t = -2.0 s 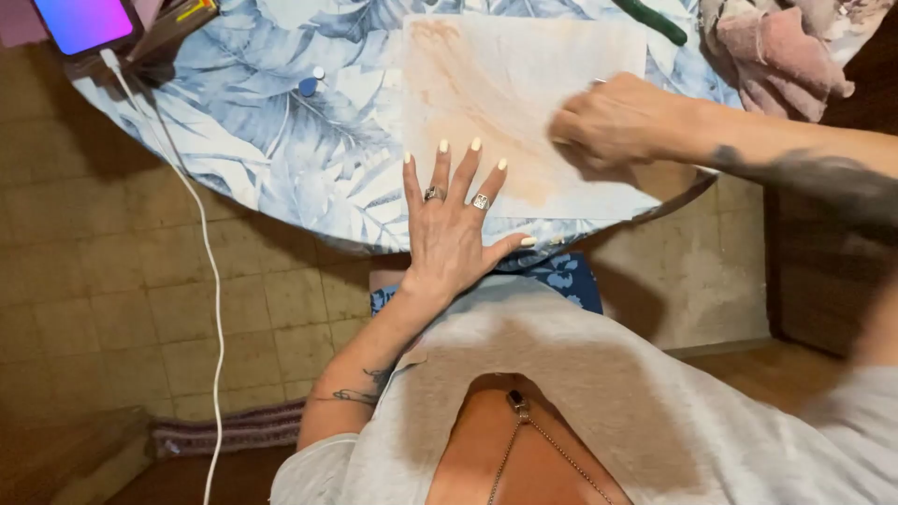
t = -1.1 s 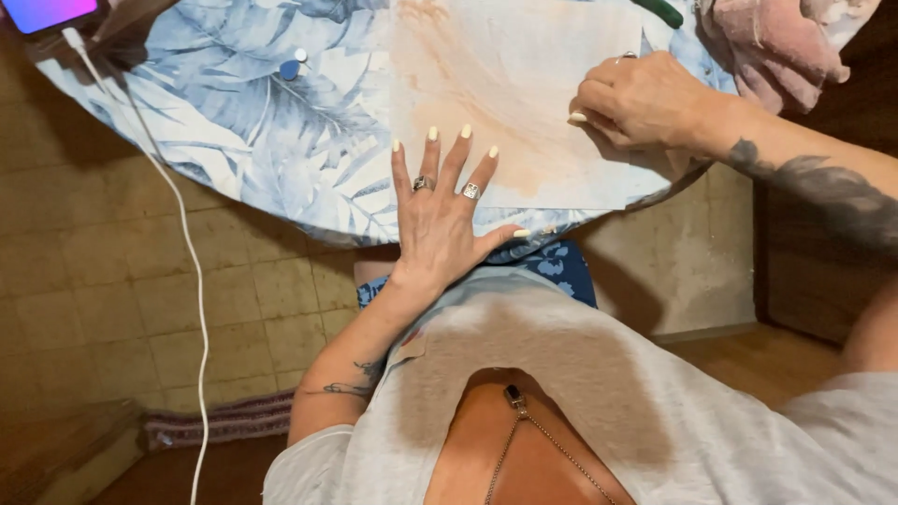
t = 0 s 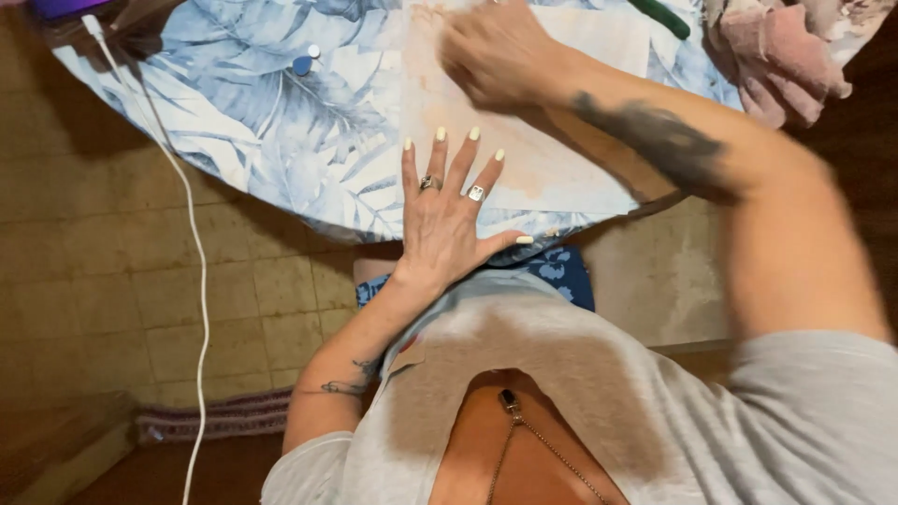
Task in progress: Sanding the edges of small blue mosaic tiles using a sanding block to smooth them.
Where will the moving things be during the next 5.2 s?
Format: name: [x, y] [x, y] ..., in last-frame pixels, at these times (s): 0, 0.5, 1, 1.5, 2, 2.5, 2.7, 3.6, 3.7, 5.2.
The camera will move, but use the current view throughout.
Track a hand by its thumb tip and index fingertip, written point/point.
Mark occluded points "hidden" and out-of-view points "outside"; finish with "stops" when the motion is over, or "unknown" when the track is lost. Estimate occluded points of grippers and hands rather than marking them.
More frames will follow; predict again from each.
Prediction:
blue teardrop mosaic tile: hidden hidden hidden hidden [552, 153] [526, 158] [524, 163] hidden hidden [545, 153]
left hand: [527, 237]/[500, 158] [528, 240]/[504, 159] [526, 237]/[503, 159] [528, 238]/[502, 158] [549, 188]/[530, 128] [526, 174]/[532, 141] [519, 175]/[526, 146] [504, 199]/[492, 162] [505, 199]/[495, 160] [543, 167]/[545, 133]
right hand: [462, 66]/[478, 65] [617, 127]/[622, 114] [575, 135]/[600, 133] [461, 62]/[483, 64] [559, 136]/[562, 169] [539, 144]/[529, 185] [538, 146]/[528, 183] [478, 95]/[489, 109] [441, 36]/[462, 44] [553, 139]/[556, 181]

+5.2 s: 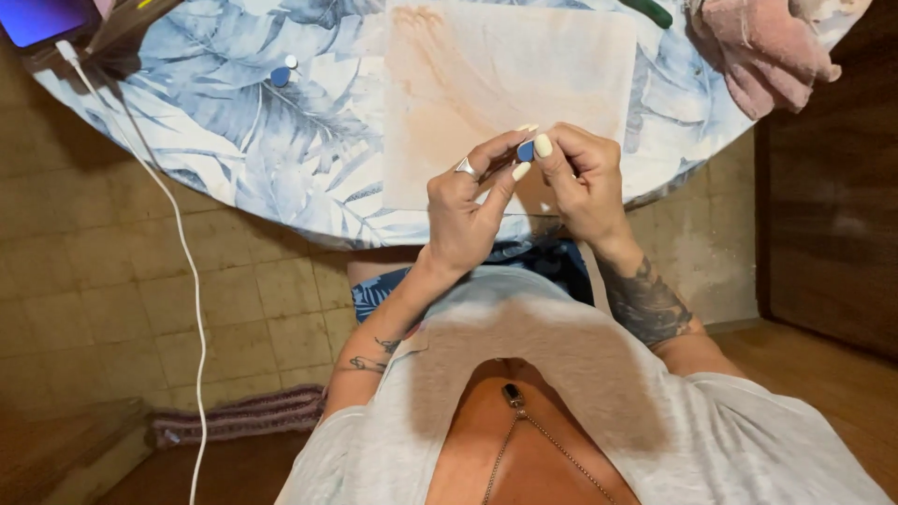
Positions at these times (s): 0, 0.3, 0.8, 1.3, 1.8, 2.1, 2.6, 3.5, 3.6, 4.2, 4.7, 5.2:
blue teardrop mosaic tile: [526, 151] [528, 155] [521, 168] [513, 171] [514, 176] [511, 179] [512, 183] [514, 183] [505, 185] hidden hidden hidden
left hand: [524, 166]/[524, 132] [524, 169]/[528, 141] [516, 180]/[521, 153] [511, 184]/[511, 154] [514, 190]/[508, 161] [510, 191]/[507, 167] [502, 198]/[512, 160] [505, 197]/[500, 179] [506, 196]/[499, 178] [533, 216]/[515, 168] [539, 226]/[514, 168] [536, 225]/[514, 167]
right hand: [533, 137]/[539, 179] [531, 145]/[536, 185] [540, 150]/[527, 196] [537, 162]/[520, 201] [516, 173]/[508, 195] [508, 190]/[509, 198] [515, 175]/[518, 197] [523, 167]/[520, 200] [513, 177]/[511, 210] [451, 82]/[481, 82] [581, 103]/[603, 110] [480, 88]/[493, 90]

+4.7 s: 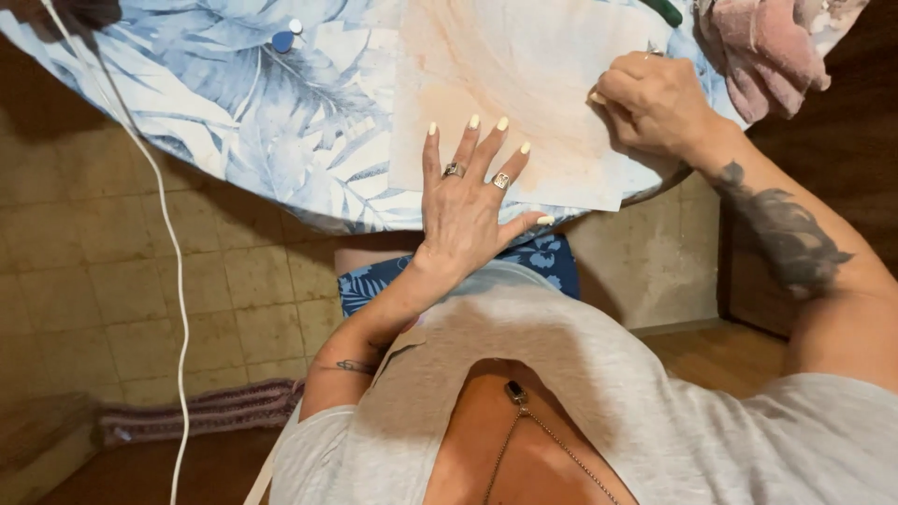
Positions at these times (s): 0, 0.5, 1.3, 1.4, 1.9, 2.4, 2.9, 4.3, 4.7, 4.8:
blue teardrop mosaic tile: hidden hidden hidden hidden [551, 109] [489, 97] hidden [295, 6] [272, 0] [270, 3]
left hand: [546, 214]/[524, 154] [542, 213]/[523, 153] [549, 216]/[524, 152] [552, 218]/[525, 151] [536, 205]/[523, 149] [505, 181]/[498, 141] [288, 100]/[264, 66] [240, 33]/[219, 17] stops
right hand: [591, 93]/[612, 101] [492, 70]/[506, 73] [565, 80]/[578, 87] [592, 86]/[613, 91] [563, 88]/[568, 121] [492, 83]/[483, 91] [308, 2]/outside outside outside outside

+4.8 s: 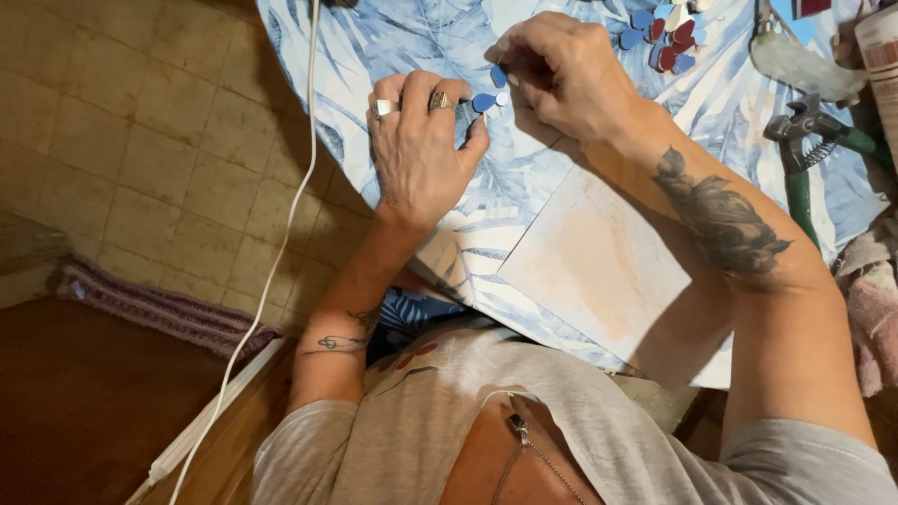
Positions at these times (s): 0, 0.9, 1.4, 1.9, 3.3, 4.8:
left hand: [473, 110]/[463, 96] [473, 110]/[464, 96] [500, 139]/[491, 102] [557, 226]/[558, 200] [613, 396]/[631, 346] [592, 392]/[633, 342]
right hand: [538, 74]/[497, 55] [521, 72]/[488, 59] [670, 71]/[665, 47] unknown

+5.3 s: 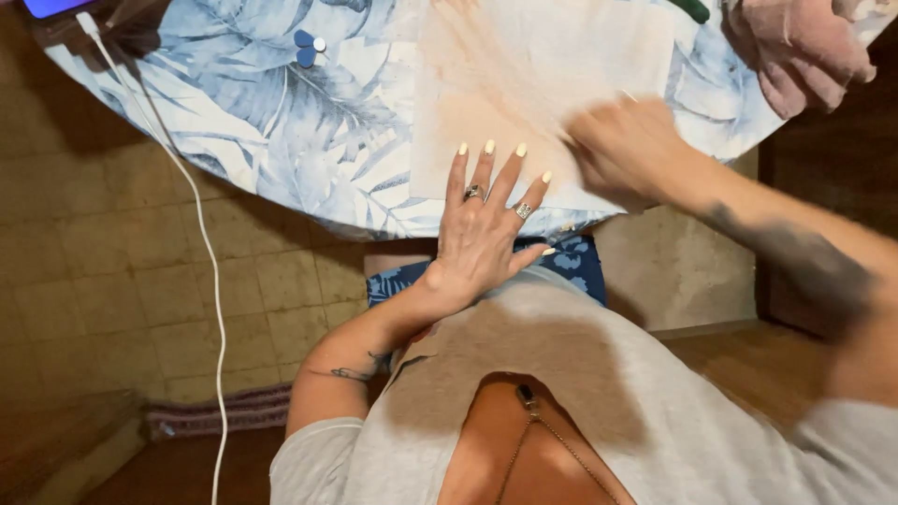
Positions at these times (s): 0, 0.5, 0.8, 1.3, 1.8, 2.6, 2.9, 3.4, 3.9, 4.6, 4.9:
blue teardrop mosaic tile: hidden hidden hidden [591, 126] [566, 131] hidden hidden hidden hidden [598, 90] [584, 103]
left hand: [546, 247]/[546, 177] [547, 249]/[546, 177] [557, 254]/[553, 177] [569, 240]/[561, 172] [564, 158]/[559, 129] [555, 211]/[538, 160] stops

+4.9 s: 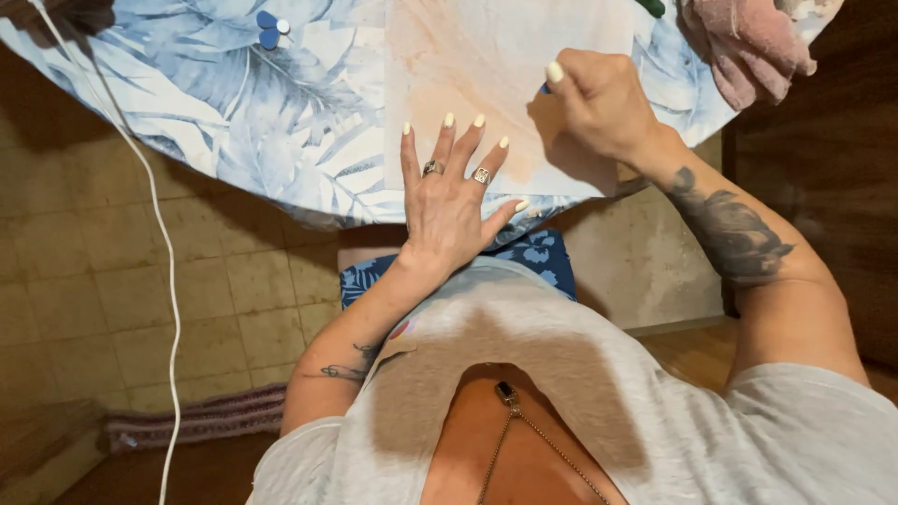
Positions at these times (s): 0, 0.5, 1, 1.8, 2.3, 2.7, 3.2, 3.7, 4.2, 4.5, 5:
blue teardrop mosaic tile: [547, 87] hidden hidden hidden hidden hidden [528, 139] [529, 153] [524, 160] [525, 162] hidden
left hand: [520, 202]/[504, 148] [520, 202]/[504, 148] [520, 201]/[505, 147] [515, 199]/[501, 144] [519, 200]/[505, 144] [519, 197]/[506, 144] [527, 167]/[523, 123] [524, 170]/[527, 138] [523, 175]/[528, 149] [525, 172]/[530, 140] [514, 195]/[503, 146]
right hand: [552, 68]/[573, 99] [561, 128]/[581, 135] [460, 47]/[480, 57] [536, 124]/[565, 131] unknown

